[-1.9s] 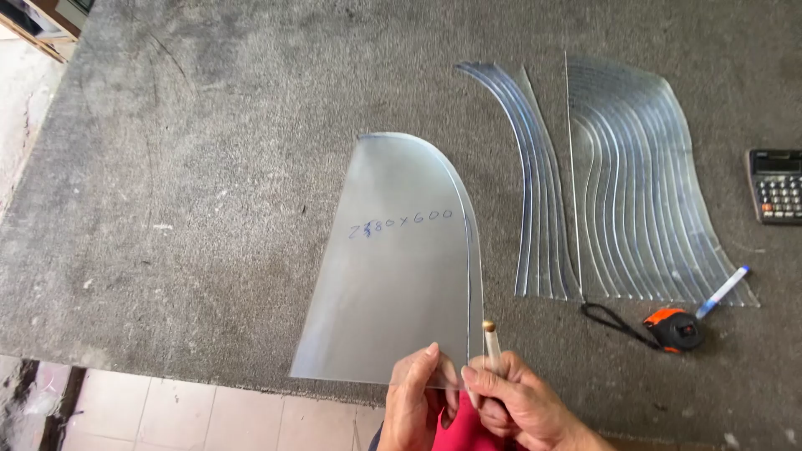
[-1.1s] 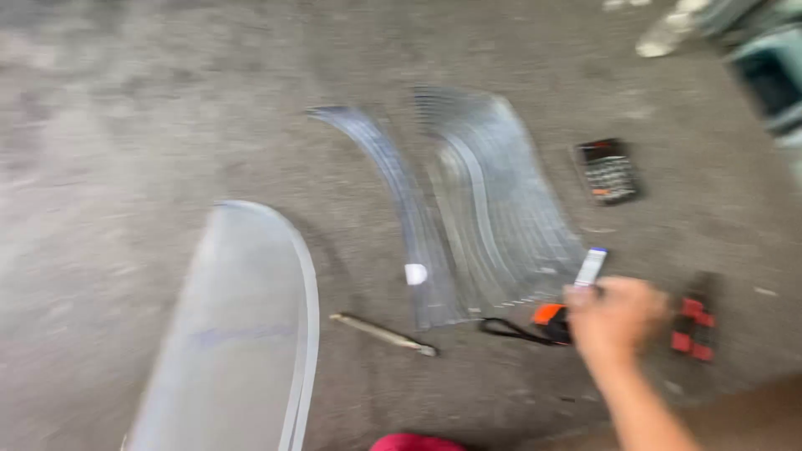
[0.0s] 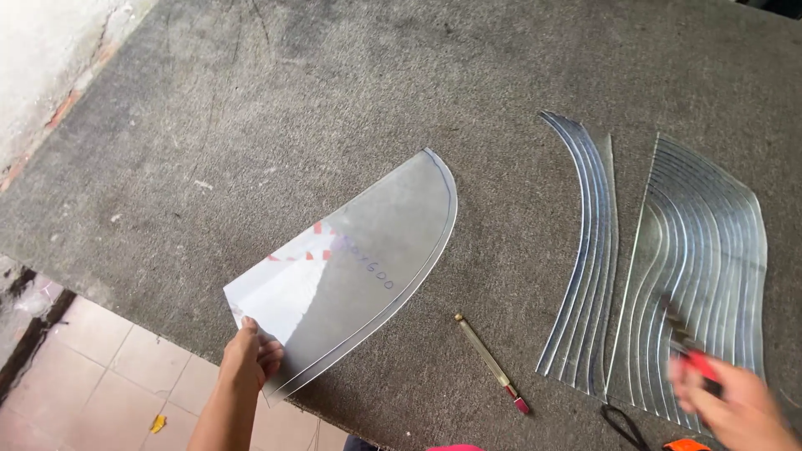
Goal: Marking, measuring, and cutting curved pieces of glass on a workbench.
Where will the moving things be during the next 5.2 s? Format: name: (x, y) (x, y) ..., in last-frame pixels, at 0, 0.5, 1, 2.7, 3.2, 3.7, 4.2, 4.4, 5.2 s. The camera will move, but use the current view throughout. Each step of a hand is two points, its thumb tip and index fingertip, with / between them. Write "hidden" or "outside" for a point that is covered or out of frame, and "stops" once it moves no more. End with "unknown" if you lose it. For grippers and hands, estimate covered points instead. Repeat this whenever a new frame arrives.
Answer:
curved glass sheet with blue writing: (351, 269) (362, 283) (364, 280) hidden hidden (377, 248) stops
pliers with red and black handles: (692, 351) (505, 230) (500, 228) (514, 198) (587, 189) (614, 180) (696, 206) (715, 367) outside
thin curved glass strip: hidden hidden hidden (465, 262) (510, 261) (507, 256) (505, 246) (544, 241) (555, 237)
left hand: (241, 318)/(269, 338) (245, 332)/(273, 359) (250, 323)/(275, 353) unknown
right hand: (691, 389)/(678, 381) (545, 238)/(521, 250) (529, 238)/(526, 246) (550, 205)/(549, 210) (627, 196)/(628, 197) (668, 183)/(662, 192) (714, 233)/(691, 224) (711, 389)/(700, 366) outside

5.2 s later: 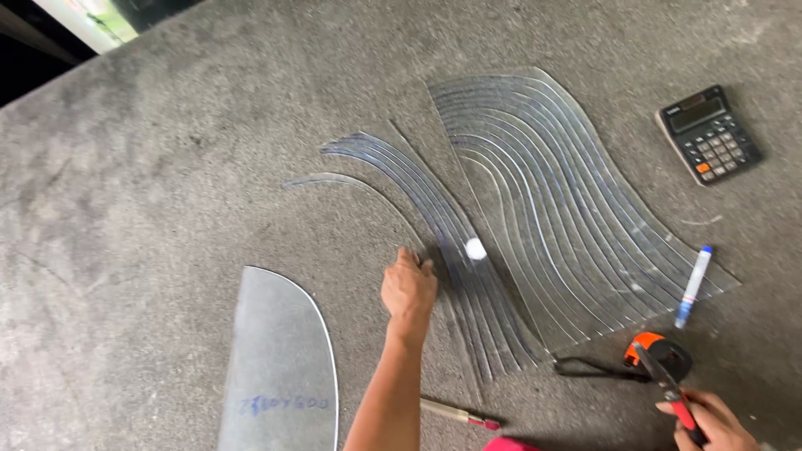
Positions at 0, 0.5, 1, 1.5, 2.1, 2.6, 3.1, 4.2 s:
curved glass sheet with blue writing: (282, 392) (282, 392) (282, 392) (282, 392) (282, 392) (282, 392) (280, 406) (324, 422)
glass cutter with brass end: (451, 412) (451, 412) (451, 412) (451, 412) (451, 412) (451, 412) (451, 412) (478, 435)
pliers with red and black handles: (674, 398) (765, 412) (768, 416) (768, 421) (762, 415) (766, 388) (770, 359) (770, 359)
left hand: (425, 260)/(414, 265) (430, 269)/(415, 266) (434, 264)/(422, 250) (471, 430)/(459, 346) (472, 401)/(460, 340) (469, 409)/(456, 340) (268, 450)/(220, 450) (326, 445)/outside
right hand: (679, 433)/(664, 407) (724, 431)/(716, 419) (748, 449)/(748, 430) (747, 450)/(748, 428) (739, 447)/(740, 428) unknown

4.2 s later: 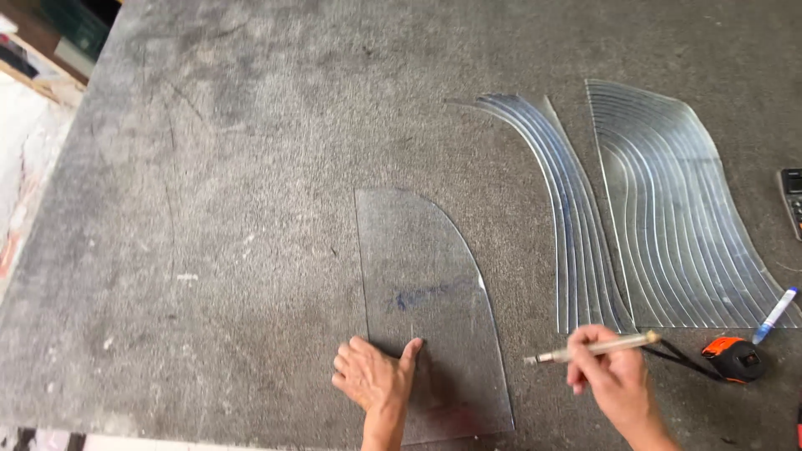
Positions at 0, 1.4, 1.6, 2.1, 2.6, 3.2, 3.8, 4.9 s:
glass cutter with brass end: (595, 348) (398, 178) (393, 176) (397, 180) (394, 180) (392, 182) (405, 184) (436, 190)
left hand: (417, 336)/(365, 353) (380, 320)/(323, 288) (378, 318)/(324, 288) (381, 317)/(326, 285) stops
right hand: (572, 346)/(564, 346) (387, 199)/(384, 198) (382, 199)/(382, 197) (381, 200)/(383, 197) (379, 203)/(384, 200) (375, 202)/(381, 201) (388, 200)/(394, 199) (418, 203)/(426, 202)

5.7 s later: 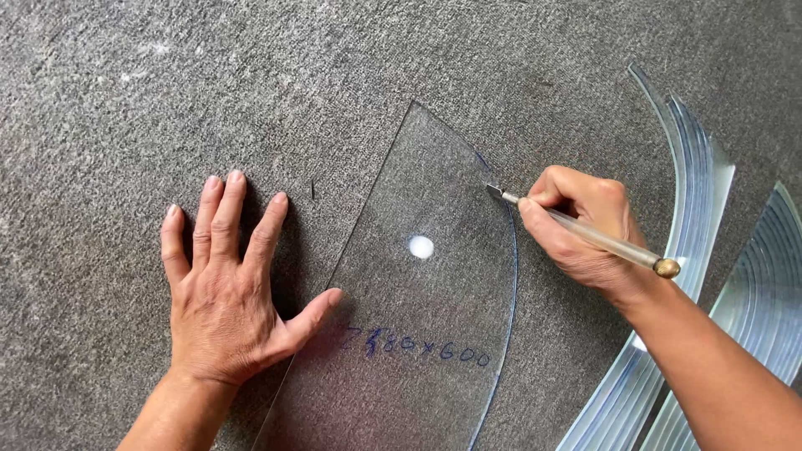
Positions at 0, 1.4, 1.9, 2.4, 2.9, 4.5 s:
glass cutter with brass end: (581, 229) (591, 316) (592, 364) (598, 420) outside outside
left hand: (339, 296)/(278, 194) (333, 270)/(276, 168) (337, 270)/(278, 169) (336, 274)/(280, 170) (341, 274)/(281, 172) (353, 282)/(284, 184)
right hand: (530, 206)/(543, 219) (543, 270)/(557, 296) (538, 304)/(550, 331) (529, 334)/(541, 368) (525, 365)/(534, 400) outside

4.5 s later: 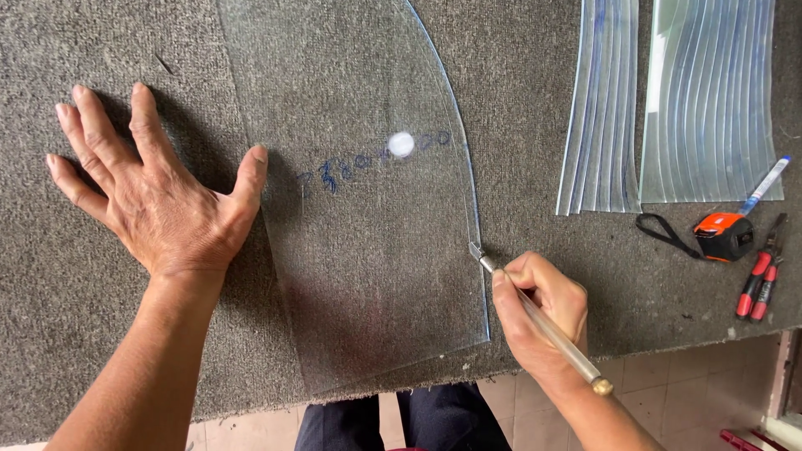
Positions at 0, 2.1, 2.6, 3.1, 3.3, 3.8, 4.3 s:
curved glass sheet with blue writing: (363, 175) (363, 175) (363, 175) (363, 175) (331, 140) (274, 113) (278, 117)
glass cutter with brass end: (541, 321) (539, 14) stops
pliers with red and black handles: (762, 272) hidden hidden hidden hidden (403, 312) (397, 314)

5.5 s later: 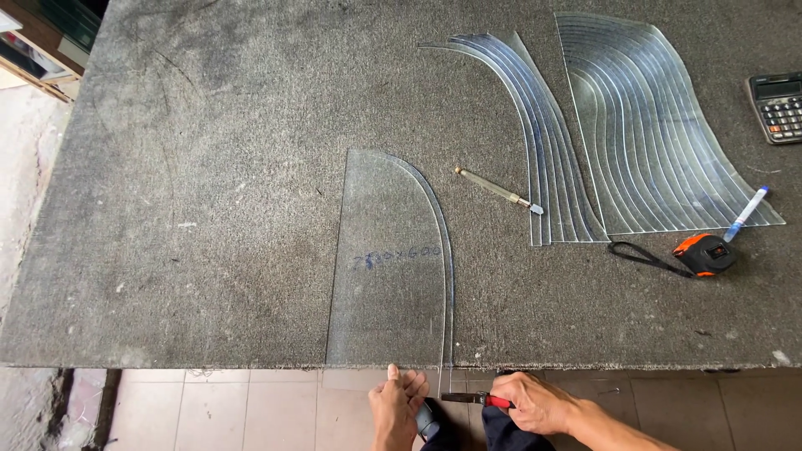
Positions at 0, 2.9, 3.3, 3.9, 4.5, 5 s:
curved glass sheet with blue writing: (391, 269) hidden (426, 269) stops
glass cutter with brass end: (499, 190) (499, 190) (499, 190) (499, 190) (580, 194) (704, 273)
pliers with red and black handles: (486, 400) (536, 177) (577, 149) (532, 171) (587, 216) (724, 302)
thin curved glass strip: hidden (467, 277) (493, 257) (421, 209) (479, 167) (531, 153)
right hand: (516, 410)/(520, 406) (572, 158)/(570, 164) (623, 130)/(625, 135) (551, 189)/(548, 185) (583, 238)/(593, 232) (701, 321)/(712, 320)

